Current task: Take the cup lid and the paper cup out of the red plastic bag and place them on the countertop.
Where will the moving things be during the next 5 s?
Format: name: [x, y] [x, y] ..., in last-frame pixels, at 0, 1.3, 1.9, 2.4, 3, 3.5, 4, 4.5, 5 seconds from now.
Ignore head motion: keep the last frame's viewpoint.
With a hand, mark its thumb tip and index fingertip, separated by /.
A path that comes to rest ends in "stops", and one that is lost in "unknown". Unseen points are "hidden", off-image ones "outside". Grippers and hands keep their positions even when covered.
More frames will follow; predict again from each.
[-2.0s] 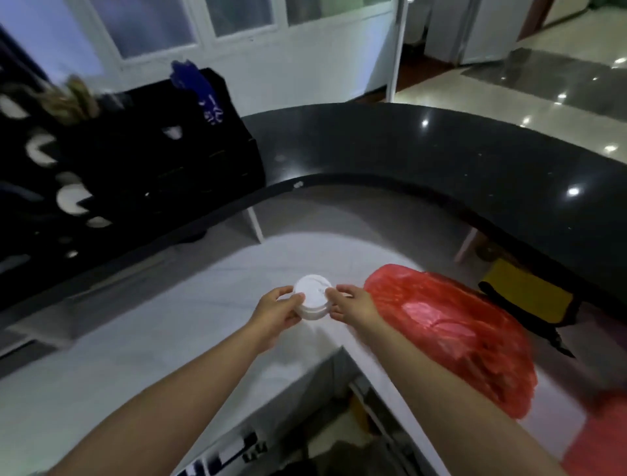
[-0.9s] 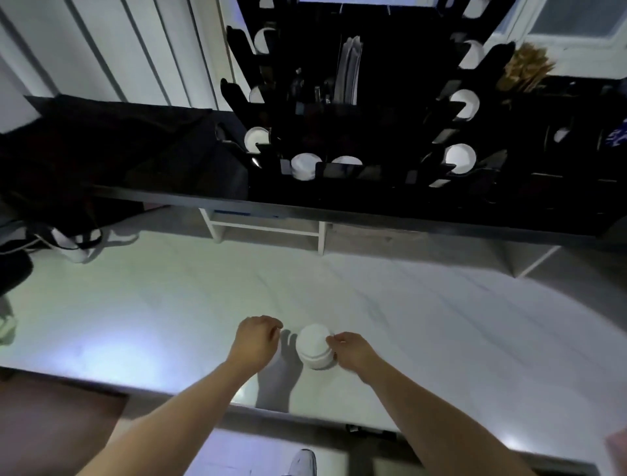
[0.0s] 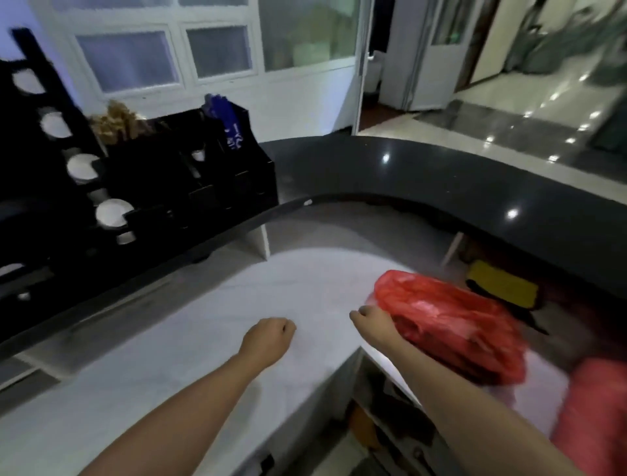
stack of black cup lids: hidden hidden [461, 304] [467, 303] [446, 280] [419, 273] [317, 329] [183, 406] [152, 437]
red plastic bag for lids: [451, 324] [426, 326] [412, 324] [409, 325] [416, 323] [424, 317] stops
left hand: [285, 325]/[276, 342] [451, 303]/[455, 307] [460, 321]/[459, 320] [468, 314]/[453, 309] [438, 289]/[436, 288] [405, 278]/[404, 276] [305, 328]/[300, 325] [147, 417]/[147, 407] [122, 418]/[109, 446]
right hand: [355, 315]/[364, 329] [500, 337]/[504, 344] [506, 336]/[495, 340] [511, 332]/[497, 333] [483, 287]/[484, 280] [429, 275]/[433, 271] [325, 321]/[330, 314] [205, 389]/[213, 381] [203, 395]/[206, 398]

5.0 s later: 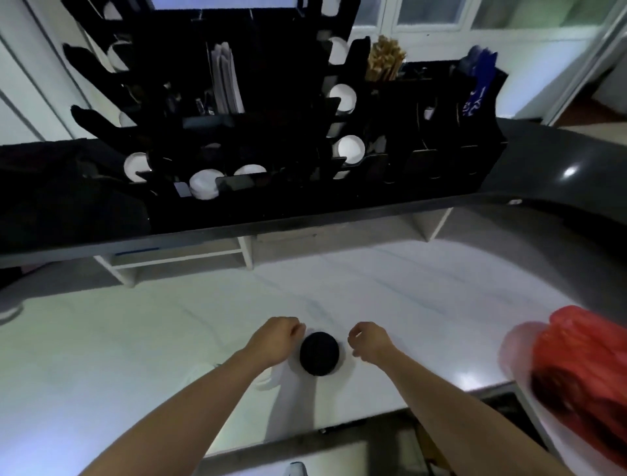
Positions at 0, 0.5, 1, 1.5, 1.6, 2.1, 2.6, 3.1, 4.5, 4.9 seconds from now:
stack of black cup lids: hidden hidden hidden outside outside outside outside outside [459, 318] [395, 335]
red plastic bag for lids: [583, 378] [583, 378] [604, 392] [589, 380] [594, 385] [598, 402] [596, 397] [595, 400] outside outside
left hand: [300, 325]/[290, 342] [449, 340]/[435, 343] outside outside outside outside outside outside [468, 349]/[454, 318] [408, 352]/[401, 309]
right hand: [357, 340]/[355, 343] [532, 355]/[537, 372] outside outside outside outside outside outside [467, 328]/[457, 307] [407, 344]/[396, 315]

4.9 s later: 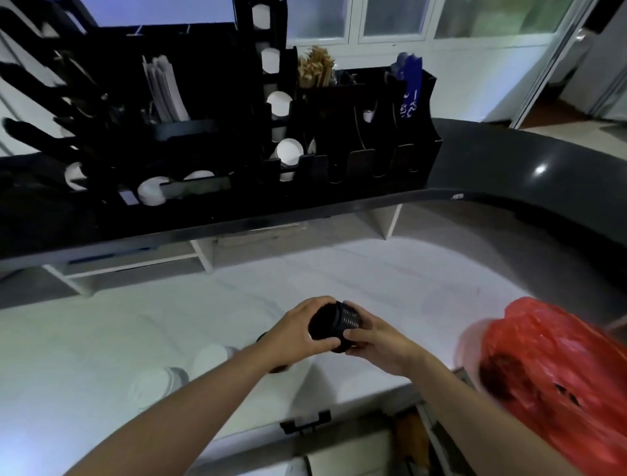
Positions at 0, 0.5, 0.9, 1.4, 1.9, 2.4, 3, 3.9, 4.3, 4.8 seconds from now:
stack of black cup lids: [334, 326] [329, 343] [339, 339] [343, 334] stops
stack of black cup lids: hidden hidden hidden hidden hidden [561, 390] [551, 400] outside outside [501, 309]
red plastic bag for lids: [558, 378] [558, 378] [558, 378] [558, 378] [573, 385] [562, 391] [570, 409] [585, 399] [593, 401] [593, 401]
left hand: [341, 341]/[337, 300] [339, 365]/[339, 325] [348, 363]/[347, 320] [466, 347]/[445, 357] [590, 408]/[573, 404] [541, 436]/[544, 425] [521, 422]/[533, 412] [592, 386]/[594, 371] [625, 392]/outside [470, 308]/[465, 283]
right hand: [342, 334]/[335, 307] [361, 349]/[358, 339] [398, 369]/[395, 370] [541, 380]/[552, 398] outside [562, 390]/[551, 377] [542, 424]/[556, 384] outside outside [505, 321]/[509, 300]

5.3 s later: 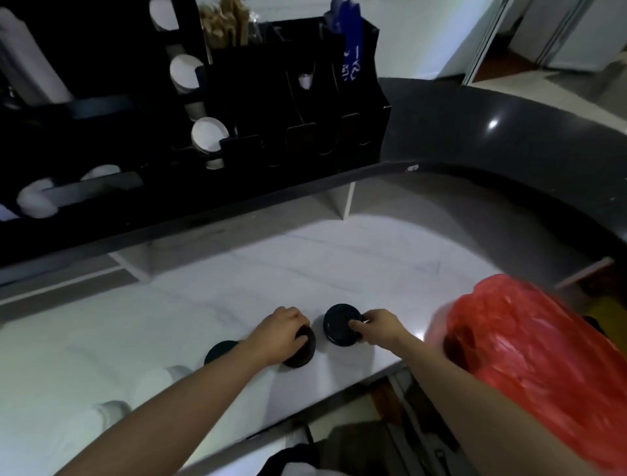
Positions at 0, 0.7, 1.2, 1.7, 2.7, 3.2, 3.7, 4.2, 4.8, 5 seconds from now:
stack of black cup lids: hidden hidden hidden [485, 342] [536, 335] [577, 333] [555, 236] [394, 296] [389, 322] [389, 322]
red plastic bag for lids: [541, 361] [541, 361] [556, 374] [526, 359] [556, 356] [571, 375] [574, 361] stops
left hand: [304, 334]/[307, 325] [393, 303]/[380, 312] [528, 323]/[522, 313] [474, 357]/[467, 324] [498, 303]/[506, 306] [537, 299]/[536, 297] [475, 256]/[482, 244] [362, 286]/[365, 272] [421, 288]/[417, 289] [489, 303]/[500, 304]
right hand: [352, 322]/[359, 329] [461, 316]/[461, 327] [543, 345]/[541, 357] [496, 345]/[488, 347] [547, 337]/[554, 345] [593, 341]/[610, 352] [578, 241]/[588, 237] [414, 295]/[419, 302] [474, 299]/[465, 303] [573, 322]/[561, 330]

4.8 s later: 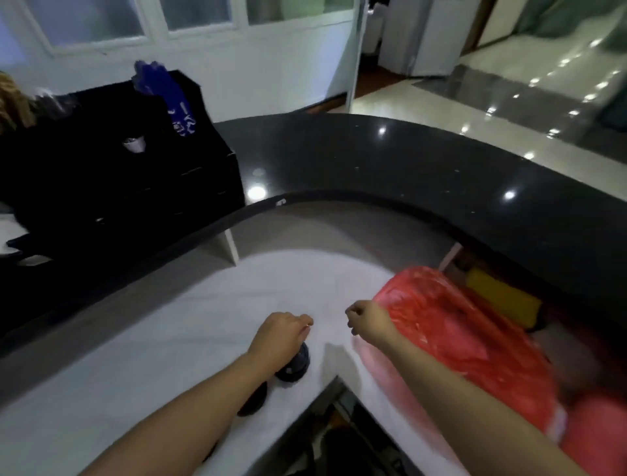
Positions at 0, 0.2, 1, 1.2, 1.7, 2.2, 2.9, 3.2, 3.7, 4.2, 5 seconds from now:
red plastic bag of paper cups: [596, 434] [596, 434] [596, 434] outside outside outside outside outside outside outside outside
left hand: [305, 323]/[305, 324] [366, 319]/[377, 315] outside outside outside outside outside outside outside outside [583, 425]/[576, 429]
right hand: [357, 317]/[351, 323] [431, 315]/[425, 326] outside outside outside outside outside outside outside outside outside

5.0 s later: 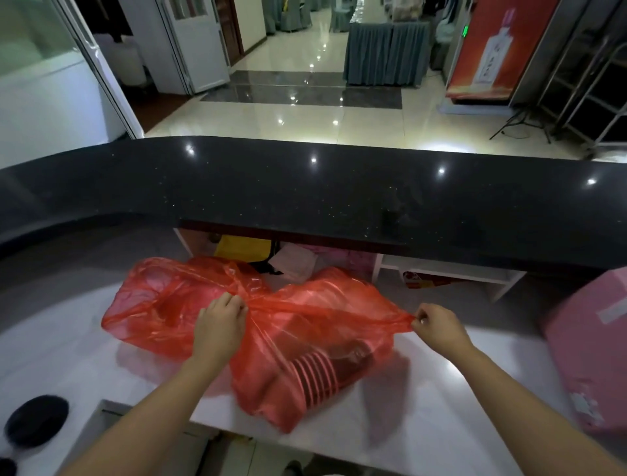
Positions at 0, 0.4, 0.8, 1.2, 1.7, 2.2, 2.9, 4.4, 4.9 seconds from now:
red plastic bag of paper cups: [315, 343] [326, 358] [320, 355] [340, 361] [377, 352] [376, 352] [371, 356] [371, 365] [367, 366]
left hand: [242, 309]/[238, 315] [271, 329]/[270, 329] [283, 389]/[253, 360] [305, 407]/[286, 339] [321, 321]/[325, 306] [335, 358]/[335, 339] [291, 352]/[299, 337] [322, 378]/[321, 356] [298, 351]/[299, 345]
right hand: [415, 323]/[418, 326] [353, 300]/[343, 290] [300, 315]/[299, 299] [330, 310]/[343, 306] [415, 311]/[416, 312] [373, 379]/[369, 366] [390, 387]/[390, 395] [341, 418]/[349, 379] [342, 425]/[354, 381]

